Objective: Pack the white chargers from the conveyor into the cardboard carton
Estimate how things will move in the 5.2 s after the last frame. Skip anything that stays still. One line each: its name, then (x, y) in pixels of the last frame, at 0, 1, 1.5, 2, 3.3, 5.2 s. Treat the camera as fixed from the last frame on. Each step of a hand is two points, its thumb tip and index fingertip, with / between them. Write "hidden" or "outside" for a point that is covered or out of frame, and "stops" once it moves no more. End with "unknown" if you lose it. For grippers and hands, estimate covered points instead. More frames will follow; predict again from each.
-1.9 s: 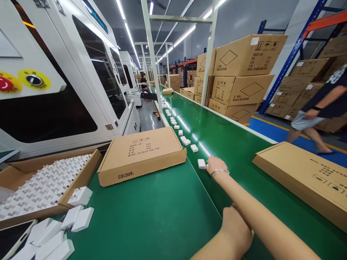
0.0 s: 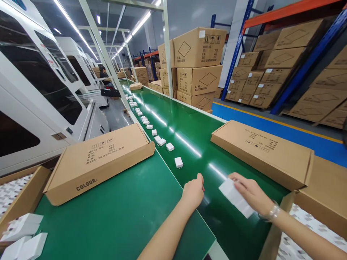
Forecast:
stack of four white chargers: (236, 197) outside outside (327, 206) (316, 214) hidden
left hand: (197, 189)/(203, 186) (202, 185)/(204, 186) (203, 185)/(205, 186) (203, 185)/(205, 186) (191, 182)/(195, 177) unknown
right hand: (232, 184)/(228, 187) (324, 230)/(298, 247) (318, 227)/(292, 242) (310, 199)/(325, 204) unknown

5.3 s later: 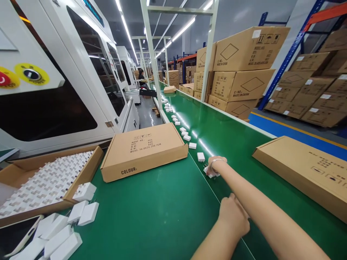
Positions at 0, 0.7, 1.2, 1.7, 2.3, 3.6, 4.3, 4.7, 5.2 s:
stack of four white chargers: (210, 172) (270, 222) (264, 225) outside hidden hidden hidden hidden hidden
pair of white chargers: hidden hidden hidden (220, 169) (220, 169) (220, 169) (220, 169) (220, 169) (238, 201)
right hand: (207, 169)/(211, 167) (267, 231)/(258, 202) (252, 228)/(250, 213) outside outside unknown

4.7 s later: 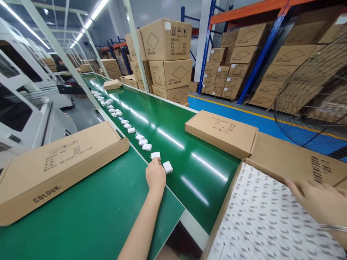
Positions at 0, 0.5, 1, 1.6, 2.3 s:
pair of white chargers: (162, 162) (167, 168) (148, 160) (229, 187) (338, 204)
left hand: (158, 165)/(161, 161) (153, 165)/(158, 161) (149, 165)/(150, 159) (146, 163)/(144, 157) (205, 216)/(208, 224)

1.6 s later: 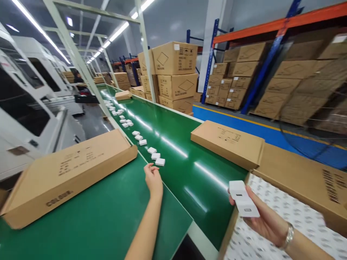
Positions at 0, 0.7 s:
pair of white chargers: (243, 199) outside
left hand: (154, 171)/(153, 165) (217, 230)/(220, 240)
right hand: (238, 188)/(229, 192) (340, 220)/(344, 213)

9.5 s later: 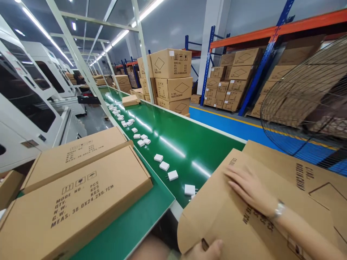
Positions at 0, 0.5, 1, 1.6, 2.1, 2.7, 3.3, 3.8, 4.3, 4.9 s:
empty flat cardboard carton: (249, 213) (266, 240) (273, 242) stops
pair of white chargers: hidden hidden (203, 200) (203, 191) (205, 189) (223, 228) hidden outside outside outside
pair of white chargers: hidden hidden (209, 229) (190, 179) (196, 183) (198, 241) hidden hidden outside hidden
pair of white chargers: hidden hidden hidden hidden (177, 177) (177, 177) (177, 177) (177, 177) (177, 177) (191, 193)
left hand: (221, 250)/(212, 223) (218, 259)/(230, 237) (203, 224)/(204, 214) (183, 186)/(183, 180) (190, 193)/(191, 185) (202, 248)/(201, 225) outside outside outside (181, 183)/(187, 180)

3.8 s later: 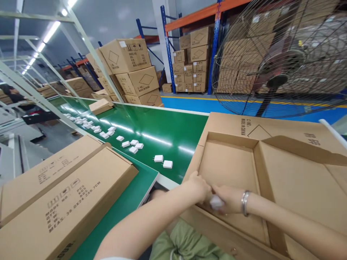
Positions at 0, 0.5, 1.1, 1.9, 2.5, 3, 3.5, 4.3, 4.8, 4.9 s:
pair of white chargers: (217, 202) (209, 221) (183, 189) stops
pair of white chargers: (198, 230) (200, 216) hidden hidden hidden (176, 181) stops
pair of white chargers: (163, 161) (163, 161) (172, 166) hidden hidden (213, 176) (209, 181) (264, 215) (242, 212) (238, 211)
pair of white chargers: hidden hidden (138, 148) (137, 152) (147, 153) (156, 154) (188, 178) (237, 206) (219, 223) (214, 218)
left hand: (204, 200)/(207, 197) (197, 229)/(200, 208) (161, 161)/(167, 158) (144, 154)/(145, 151) (143, 153)/(147, 153) (154, 158)/(156, 155) (193, 187)/(195, 172) (231, 216)/(236, 205) (210, 235)/(215, 217) (205, 229)/(210, 213)
right hand: (221, 213)/(212, 195) (207, 206)/(205, 216) (177, 171)/(174, 166) (141, 148)/(144, 146) unknown

